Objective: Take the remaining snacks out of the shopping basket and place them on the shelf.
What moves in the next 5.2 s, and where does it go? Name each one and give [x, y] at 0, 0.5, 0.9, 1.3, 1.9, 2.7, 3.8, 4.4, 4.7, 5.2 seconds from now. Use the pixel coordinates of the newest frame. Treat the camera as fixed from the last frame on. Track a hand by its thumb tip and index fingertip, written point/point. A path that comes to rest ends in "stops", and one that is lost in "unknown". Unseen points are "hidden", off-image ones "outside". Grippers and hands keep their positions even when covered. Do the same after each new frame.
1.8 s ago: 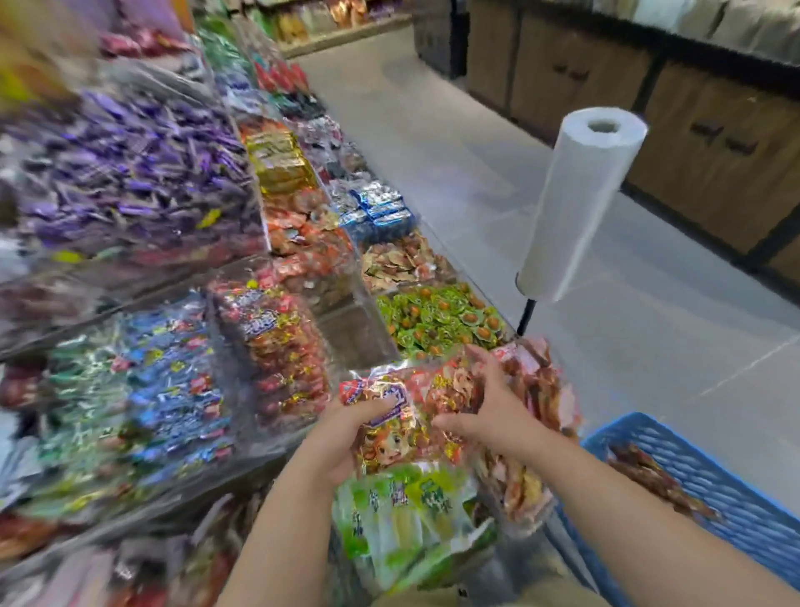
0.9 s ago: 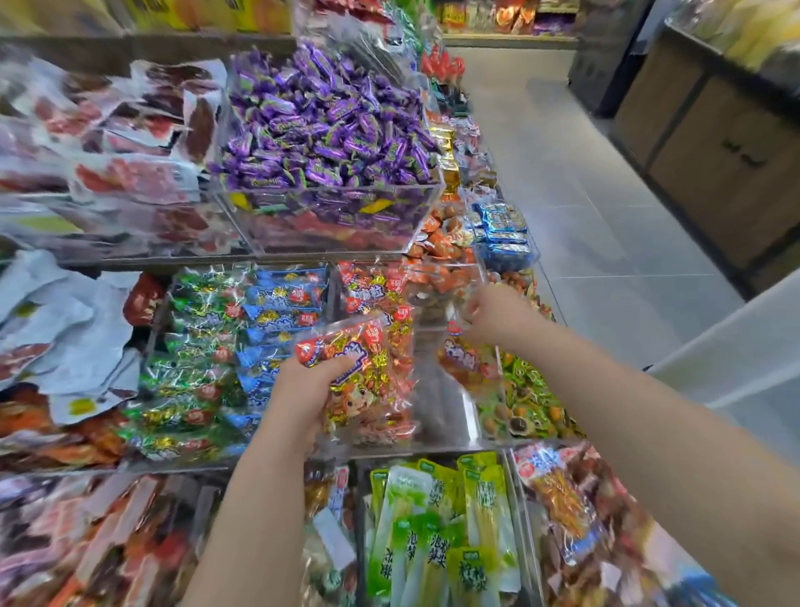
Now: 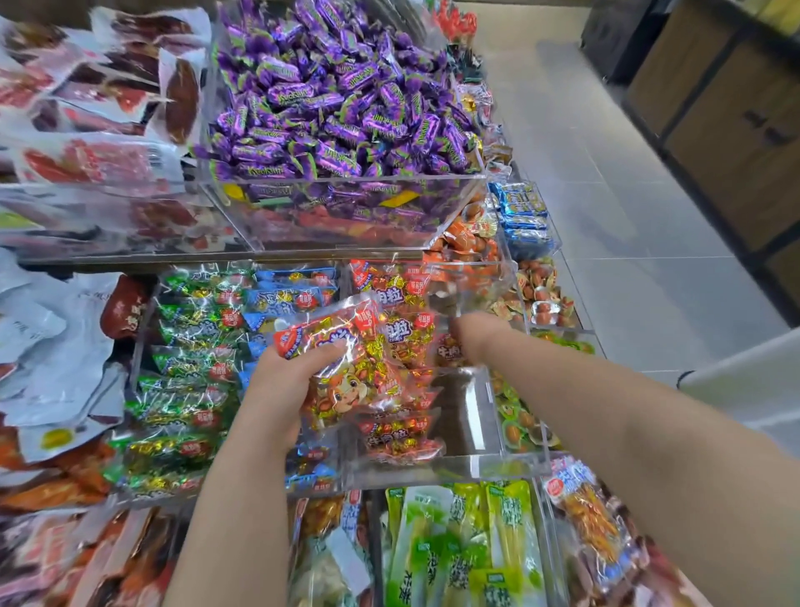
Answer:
red beef-cube snack packet: [450, 350] [449, 340] [458, 335] [459, 317] [458, 312] hidden [457, 300] stops
red beef-cube snack packet: [340, 360] [345, 358] [349, 354] [356, 352] [372, 351] [462, 354] [450, 337] [447, 338] [455, 334] [455, 332]
red beef-cube snack packet: hidden hidden hidden hidden hidden [396, 368] [374, 373] stops
left hand: [347, 344]/[332, 330] [350, 340]/[335, 327] [353, 333]/[334, 323] [358, 334]/[338, 326] [376, 333]/[358, 325] [433, 340]/[419, 329] [379, 348]/[365, 359] [383, 346]/[369, 353] [383, 343]/[377, 347] [380, 339]/[377, 341]
right hand: [474, 348]/[464, 340] [465, 328]/[463, 302] [436, 356]/[444, 366] [432, 323]/[455, 341] [452, 323]/[447, 327] [474, 380]/[509, 296] [469, 329]/[457, 314] [460, 331]/[457, 308] [437, 345]/[474, 332] [439, 344]/[458, 345]

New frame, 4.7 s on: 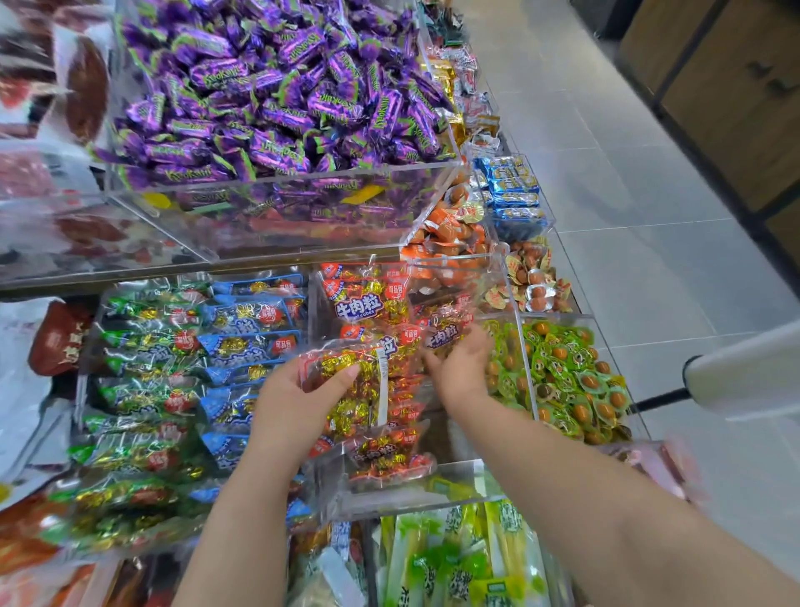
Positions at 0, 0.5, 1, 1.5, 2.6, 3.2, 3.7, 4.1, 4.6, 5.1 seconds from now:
red beef-cube snack packet: [354, 390] [351, 392] [422, 393] [432, 337] [457, 355] [383, 334] [423, 389] [488, 374] [445, 371] [436, 361]
left hand: [357, 360]/[351, 366] [353, 357]/[350, 358] [413, 368]/[407, 360] [330, 384]/[287, 322] [339, 380]/[291, 320] [348, 345]/[356, 350] [370, 374]/[396, 393] [345, 374]/[280, 315] [324, 374]/[278, 316] [324, 375]/[278, 317]
right hand: [424, 347]/[464, 329] [426, 345]/[447, 343] [424, 404]/[430, 340] [429, 362]/[457, 336] [467, 329]/[465, 311] [419, 346]/[422, 330] [439, 386]/[420, 369] [467, 335]/[468, 337] [471, 374]/[456, 352] [443, 346]/[423, 300]

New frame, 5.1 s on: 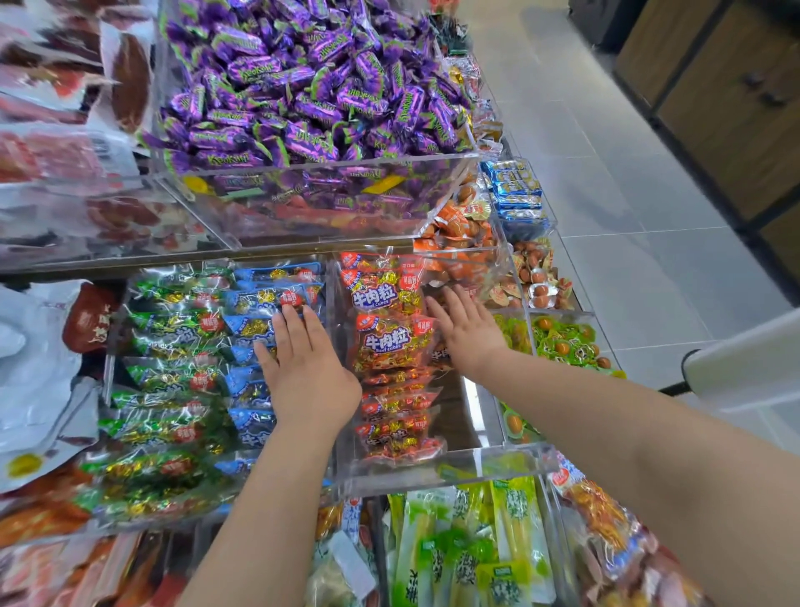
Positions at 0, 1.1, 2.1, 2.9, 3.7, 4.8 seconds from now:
blue-edged packet of orange snack: [600, 516] [604, 511] [588, 503] stops
left hand: [340, 360]/[297, 303] [573, 525]/[582, 516] outside outside outside outside
right hand: [451, 337]/[432, 292] [631, 532]/[618, 523] outside outside outside outside

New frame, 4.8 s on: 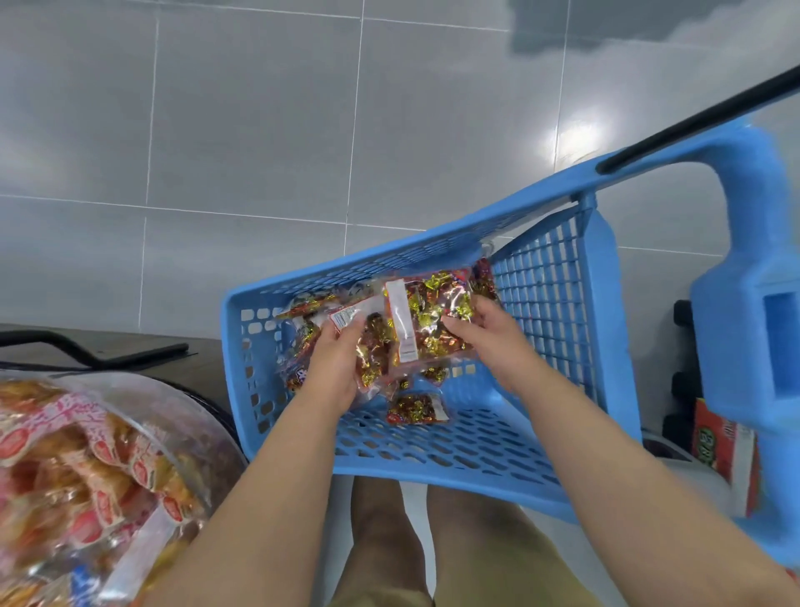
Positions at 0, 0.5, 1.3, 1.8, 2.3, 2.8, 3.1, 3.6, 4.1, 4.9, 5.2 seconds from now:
red beef-cube snack packet: [360, 344] [340, 333] [339, 343] [285, 389] outside outside outside outside outside outside outside
red beef-cube snack packet: [431, 317] [383, 350] [378, 364] [351, 388] [91, 595] outside outside outside outside outside outside
red beef-cube snack packet: hidden [457, 293] [469, 323] [427, 332] outside outside outside outside outside outside outside
left hand: [363, 312]/[361, 310] [375, 323]/[340, 323] [375, 329]/[338, 330] [329, 369]/[318, 369] outside outside outside outside outside outside outside
right hand: [441, 317]/[443, 303] [455, 297]/[463, 278] [474, 319]/[481, 313] [431, 336]/[426, 310] outside/[36, 582] outside outside outside outside outside outside

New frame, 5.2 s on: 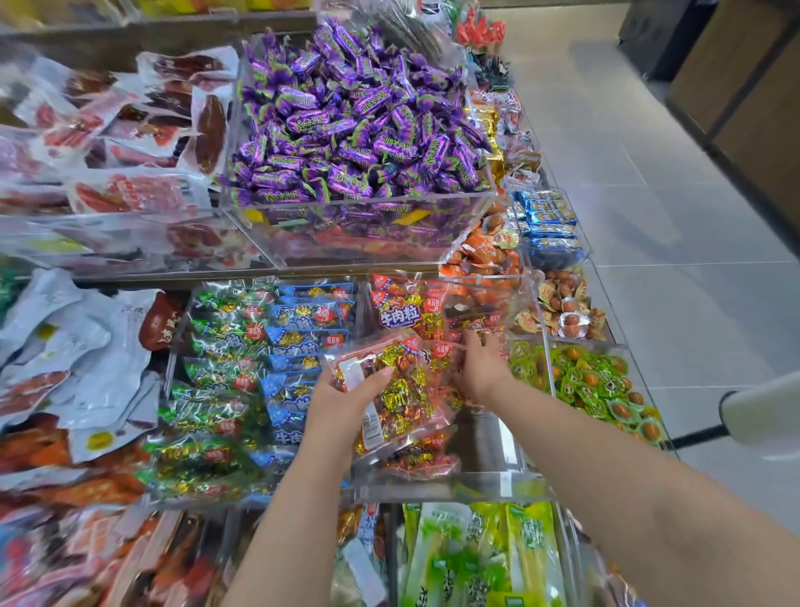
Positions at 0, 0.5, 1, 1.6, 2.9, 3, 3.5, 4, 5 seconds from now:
red beef-cube snack packet: [355, 375] [395, 370] [399, 379] [420, 398] [395, 389] [393, 387] [390, 392] [415, 383] [493, 418]
red beef-cube snack packet: [396, 398] [443, 414] [469, 461] [512, 441] [473, 386] [477, 378] stops
left hand: [397, 360]/[351, 348] [430, 363]/[406, 363] [429, 383]/[447, 394] [467, 427]/[443, 385] [397, 371]/[384, 359] [396, 368]/[378, 355] [395, 370]/[383, 355] [399, 367]/[403, 358] [368, 403]/[341, 342]
right hand: [462, 371]/[466, 339] [453, 399]/[465, 379] [477, 442]/[472, 432] [493, 393]/[545, 331] [491, 399]/[475, 365] [480, 401]/[465, 344] [468, 396]/[456, 329] [476, 348]/[469, 322] [502, 417]/[485, 391]

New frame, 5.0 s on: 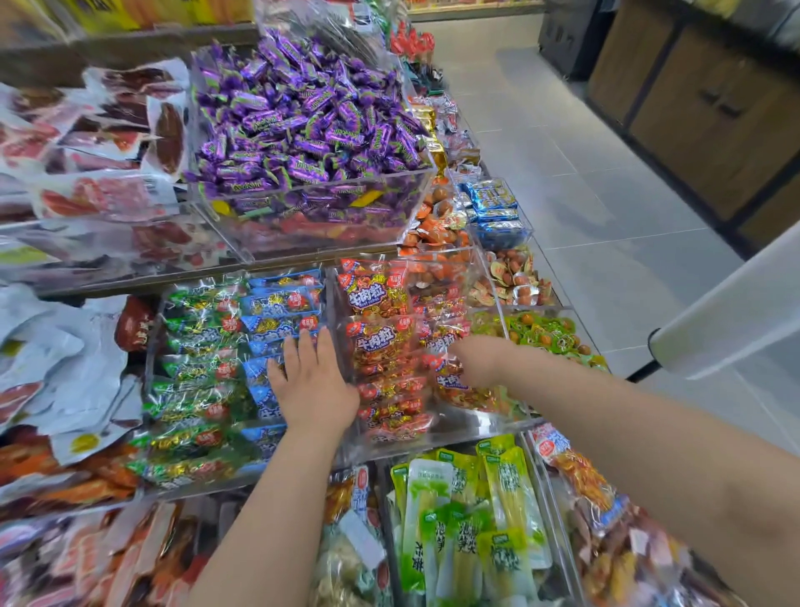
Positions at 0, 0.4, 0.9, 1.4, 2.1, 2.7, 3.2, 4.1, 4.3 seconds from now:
red beef-cube snack packet: [462, 382] [447, 375] [443, 367] [443, 367] hidden hidden hidden hidden hidden
left hand: [347, 376]/[315, 323] [342, 374]/[316, 323] [341, 375]/[315, 324] [418, 388]/[415, 375] outside outside outside outside outside
right hand: [468, 372]/[452, 354] [460, 389]/[438, 334] [463, 370]/[429, 325] [476, 396]/[467, 383] outside outside outside outside outside

